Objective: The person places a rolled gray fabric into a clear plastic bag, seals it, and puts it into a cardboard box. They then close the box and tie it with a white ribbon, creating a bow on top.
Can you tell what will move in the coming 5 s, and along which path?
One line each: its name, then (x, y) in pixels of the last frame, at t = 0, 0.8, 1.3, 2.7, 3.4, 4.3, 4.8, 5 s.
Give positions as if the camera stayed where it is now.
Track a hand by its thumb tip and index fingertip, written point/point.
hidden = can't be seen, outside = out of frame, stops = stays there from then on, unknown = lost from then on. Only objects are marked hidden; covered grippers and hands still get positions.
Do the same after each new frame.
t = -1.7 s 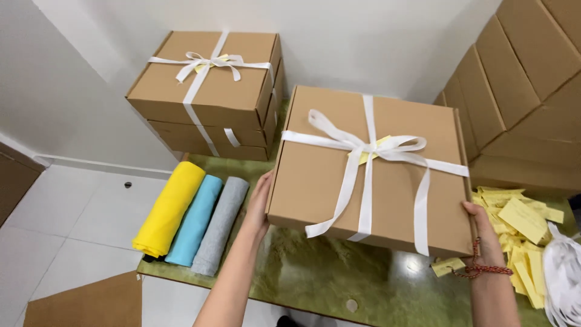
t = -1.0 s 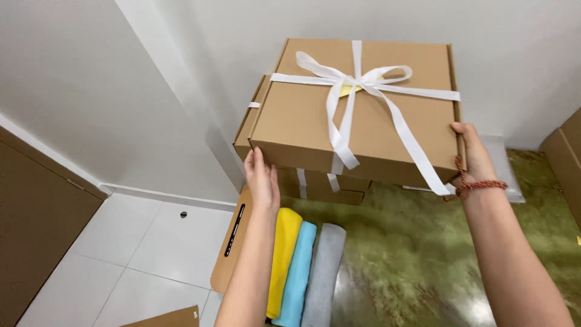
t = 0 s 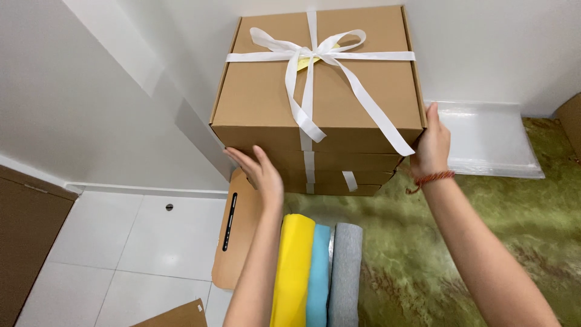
cardboard box with white ribbon bow: (316, 80) (296, 99) stops
clear plastic zip bag: (481, 139) (481, 139) (481, 139) (481, 139) (488, 134) (504, 231) (528, 267) (535, 273)
left hand: (254, 146)/(227, 147) (331, 191)/(307, 170) (430, 282)/(420, 257) (414, 167)/(397, 162) (411, 153)/(407, 154) (437, 254)/(426, 250) (458, 276)/(437, 268) (438, 276)/(407, 264)
right hand: (433, 99)/(414, 102) (391, 199)/(407, 179) (494, 273)/(496, 254) (513, 187)/(518, 174) (512, 187)/(518, 173) (477, 254)/(477, 255) (491, 299)/(486, 292) (497, 309)/(488, 292)

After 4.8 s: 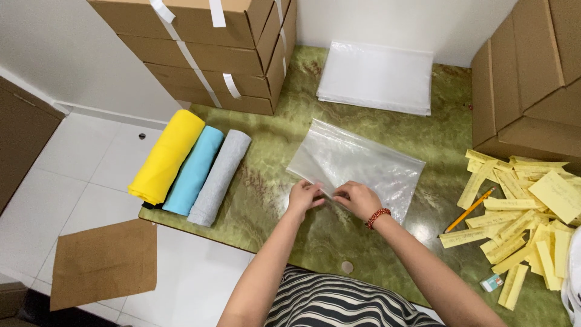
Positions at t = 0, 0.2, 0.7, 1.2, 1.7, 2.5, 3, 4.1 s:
clear plastic zip bag: (359, 168) (357, 171) (357, 174) (360, 172) (363, 173) (367, 146) (360, 153) (357, 156)
left hand: (320, 184)/(313, 180) (301, 179)/(283, 170) (299, 175)/(290, 167) (315, 187)/(302, 179) (324, 192)/(322, 184) (328, 72)/(329, 53) (320, 182)/(315, 180) (316, 209)/(318, 221)
right hand: (334, 199)/(335, 196) (339, 209)/(339, 197) (408, 196)/(416, 189) (351, 211)/(352, 199) (332, 197)/(339, 195) (422, 192)/(419, 190) (382, 201)/(387, 207) (318, 211)/(317, 223)

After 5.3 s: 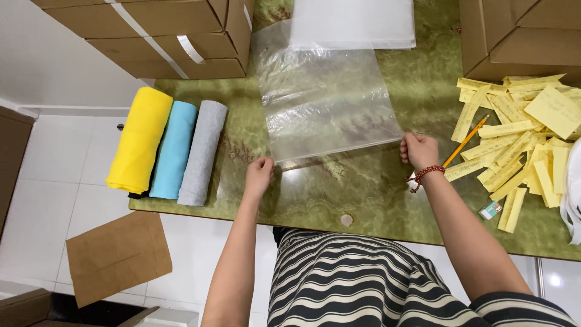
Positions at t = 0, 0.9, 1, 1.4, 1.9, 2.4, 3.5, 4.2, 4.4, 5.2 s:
clear plastic zip bag: (325, 95) (334, 97) (333, 97) (338, 105) (342, 81) (353, 69) (346, 93) (346, 93) (343, 93) (348, 81)
rolled gray fabric: (202, 153) (202, 153) (202, 153) (202, 153) (202, 153) (202, 153) (228, 155) (381, 138) (407, 141) (386, 173)
left hand: (271, 161)/(275, 168) (318, 158)/(311, 156) (315, 154)/(309, 154) (325, 146)/(315, 153) (322, 140)/(311, 144) (325, 139)/(318, 142) (243, 162)/(217, 161) (379, 150)/(363, 140) (340, 171)/(346, 133) (323, 136)/(332, 109)
right hand: (404, 137)/(400, 145) (421, 135)/(410, 147) (416, 140)/(405, 150) (315, 149)/(324, 109) (320, 98)/(327, 62) (330, 98)/(331, 45) (346, 161)/(340, 163) (376, 128)/(376, 131) (399, 137)/(404, 129) (376, 162)/(378, 159)

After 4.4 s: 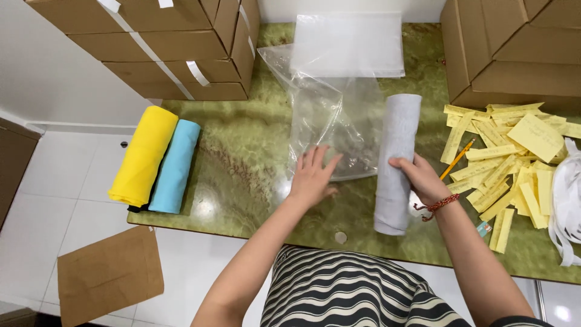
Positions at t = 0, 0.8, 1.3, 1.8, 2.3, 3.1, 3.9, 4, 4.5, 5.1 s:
clear plastic zip bag: (336, 118) (341, 108) (339, 104) (340, 115) (336, 127) (329, 127) (338, 135) (345, 140) (349, 150) (347, 144)
rolled gray fabric: (397, 163) (378, 194) (359, 146) (350, 127) (338, 140) (316, 100) (327, 101) (327, 101) (338, 113) (324, 82)
left hand: (334, 192)/(339, 155) (317, 158)/(325, 132) (304, 163)/(299, 165) (308, 183)/(298, 188) (286, 183)/(275, 182) (294, 187)/(277, 175) (287, 166)/(289, 173) (293, 172)/(293, 178) (297, 161)/(288, 159) (293, 168)/(284, 161)
right hand: (389, 160)/(395, 153) (368, 184)/(370, 181) (366, 130)/(361, 139) (346, 122)/(346, 125) (336, 163)/(337, 158) (302, 137)/(303, 119) (360, 155)/(371, 130) (363, 160)/(381, 135) (323, 149)/(324, 129) (309, 112)/(308, 98)

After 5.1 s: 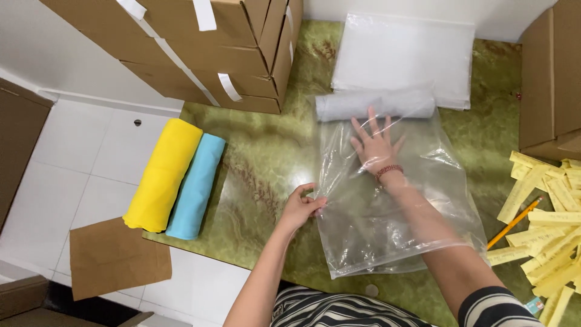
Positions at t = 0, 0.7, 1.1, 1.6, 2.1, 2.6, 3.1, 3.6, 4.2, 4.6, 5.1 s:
clear plastic zip bag: (392, 182) (381, 190) (377, 196) (372, 201) (367, 200) (370, 190) (370, 184) (371, 185) (366, 192) (361, 198) (360, 219)
left hand: (326, 200)/(315, 186) (319, 200)/(310, 192) (319, 207)/(311, 198) (310, 236)/(299, 217) (304, 193)/(294, 173) (350, 144)/(346, 116) (342, 156)/(340, 132) (327, 159)/(318, 138) (324, 218)/(319, 195) (305, 243)/(297, 219) (361, 302)/(368, 275)
right hand: (352, 137)/(353, 119) (393, 193)/(421, 168) (398, 239)/(427, 225) (415, 286)/(409, 281) (408, 190)/(416, 170) (373, 139)/(383, 117) (341, 153)/(343, 135) (407, 161)/(419, 145) (360, 211)/(368, 189) (419, 269)/(434, 251) (440, 314)/(430, 284)

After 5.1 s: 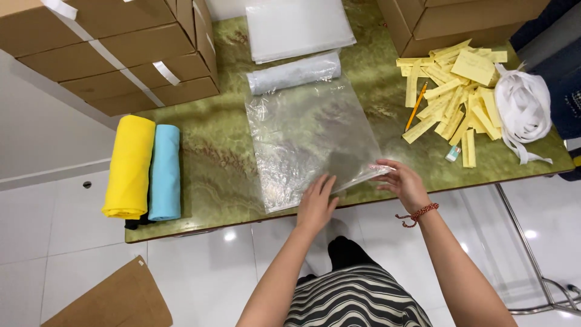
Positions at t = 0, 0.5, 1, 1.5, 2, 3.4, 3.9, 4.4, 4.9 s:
clear plastic zip bag: (310, 136) (312, 131) (308, 133) (305, 133) (316, 129) (311, 136) (311, 124) (294, 57) (301, 66)
rolled gray fabric: (293, 74) (293, 74) (293, 74) (293, 74) (293, 74) (293, 74) (293, 74) (295, 58) (306, 77)
left hand: (337, 200)/(334, 177) (369, 146)/(368, 145) (355, 151)/(351, 155) (350, 150)/(346, 154) (284, 198)/(280, 197) (252, 147)/(248, 147) (250, 128)/(247, 132) (221, 31)/(226, 37) (227, 65)/(232, 76)
right hand: (391, 173)/(378, 161) (371, 146)/(371, 142) (355, 144)/(354, 145) (352, 139)/(352, 141) (396, 123)/(394, 126) (365, 117)/(365, 119) (362, 95)/(364, 101) (356, 15)/(354, 23) (372, 67)/(371, 68)

